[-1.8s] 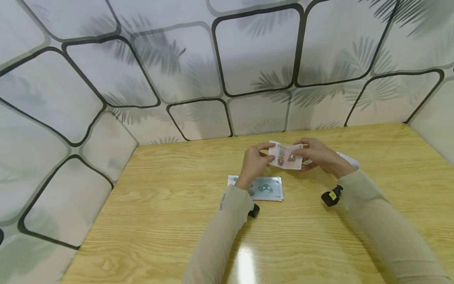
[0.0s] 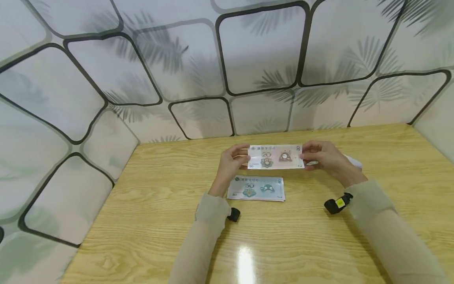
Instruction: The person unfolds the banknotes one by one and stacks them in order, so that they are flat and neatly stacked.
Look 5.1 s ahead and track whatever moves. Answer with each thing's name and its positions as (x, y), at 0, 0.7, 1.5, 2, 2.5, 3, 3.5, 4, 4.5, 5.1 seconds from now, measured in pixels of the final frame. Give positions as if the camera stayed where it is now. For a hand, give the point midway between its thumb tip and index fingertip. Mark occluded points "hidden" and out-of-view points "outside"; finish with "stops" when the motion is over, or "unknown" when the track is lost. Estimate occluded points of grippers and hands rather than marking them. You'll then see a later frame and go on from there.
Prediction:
pale pink 20 banknote: (275, 157) (267, 161) (263, 165) (260, 168) (258, 172) (257, 173) (256, 177) (255, 181) (254, 187) (252, 186)
left hand: (250, 151) (244, 153) (241, 157) (238, 160) (236, 164) (235, 166) (235, 168) (234, 172) (234, 175) (230, 171)
right hand: (299, 154) (295, 159) (288, 158) (286, 162) (284, 165) (283, 166) (280, 169) (278, 173) (276, 177) (281, 172)

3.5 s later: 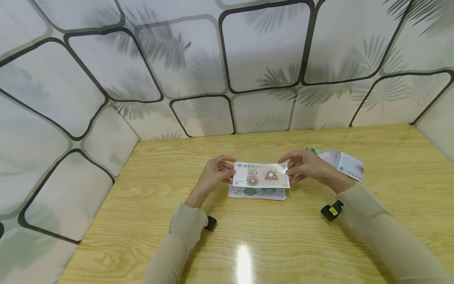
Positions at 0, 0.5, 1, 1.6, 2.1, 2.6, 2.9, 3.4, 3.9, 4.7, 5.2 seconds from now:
pale pink 20 banknote: (261, 175) (259, 180) (259, 186) stops
left hand: (236, 166) (235, 170) (235, 173) (231, 169) (243, 163) (256, 160) (262, 160) (273, 162) (285, 160) (303, 161) (313, 161)
right hand: (281, 168) (279, 171) (278, 175) (283, 171) (298, 160) (308, 156) (314, 155) (325, 153) (335, 153) (354, 156) (359, 157)

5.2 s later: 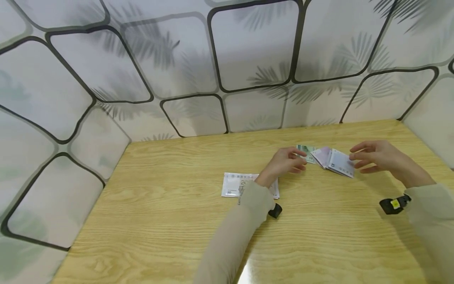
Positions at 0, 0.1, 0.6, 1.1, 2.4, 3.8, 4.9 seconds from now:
light blue 10 banknote: (340, 163) (340, 163) (340, 163) (340, 163) (336, 176) (323, 155) (306, 154)
left hand: (305, 158) (309, 157) (315, 158) (321, 162) (329, 167) (301, 163) (279, 149)

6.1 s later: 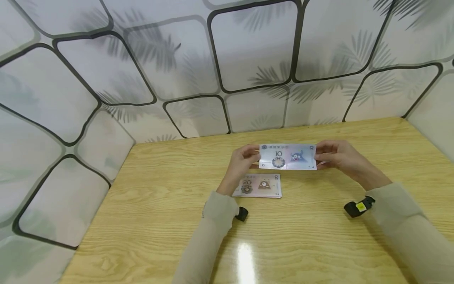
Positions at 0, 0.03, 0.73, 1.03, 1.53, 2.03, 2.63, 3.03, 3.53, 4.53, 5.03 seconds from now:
light blue 10 banknote: (287, 157) (287, 157) (279, 161) (275, 162) (268, 166) (260, 170) (257, 171) (257, 175) (256, 183) stops
left hand: (261, 152) (260, 152) (251, 157) (248, 157) (241, 161) (234, 165) (231, 167) (233, 171) (232, 174) (226, 175) (228, 174)
right hand: (312, 155) (312, 156) (303, 161) (300, 162) (293, 166) (285, 169) (281, 170) (280, 172) (278, 176) (282, 171) (281, 170)

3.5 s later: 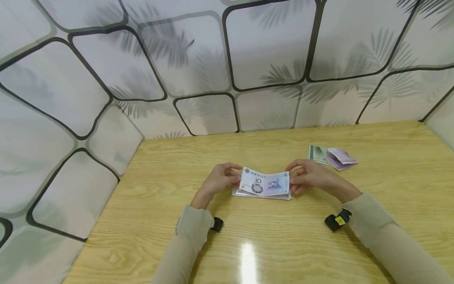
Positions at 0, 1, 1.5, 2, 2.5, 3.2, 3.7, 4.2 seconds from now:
left hand: (241, 173) (234, 174) (236, 173) (244, 164) (261, 158) (280, 154) (290, 153) (304, 151)
right hand: (288, 177) (292, 172) (291, 171) (318, 154) (344, 147) (358, 147) (360, 151) (360, 153)

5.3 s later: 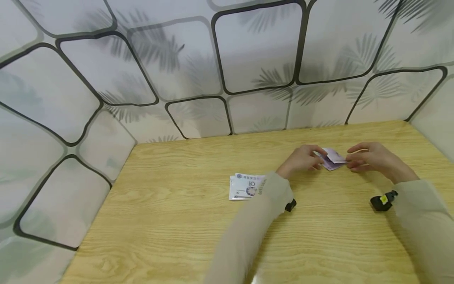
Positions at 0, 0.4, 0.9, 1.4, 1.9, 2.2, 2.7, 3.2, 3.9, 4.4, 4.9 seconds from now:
purple 5 banknote: (332, 159) (334, 159) (330, 163) (330, 162) (331, 159) (327, 156) (321, 153) (316, 153) (307, 154) (299, 154) (289, 156)
left hand: (325, 157) (328, 158) (329, 155) (322, 149) (313, 145) (307, 144) (299, 143) (290, 147) (280, 149) (272, 149) (262, 150)
right hand: (347, 154) (347, 155) (342, 156) (333, 153) (337, 156) (337, 156) (339, 154) (339, 151) (331, 152) (322, 152) (311, 153)

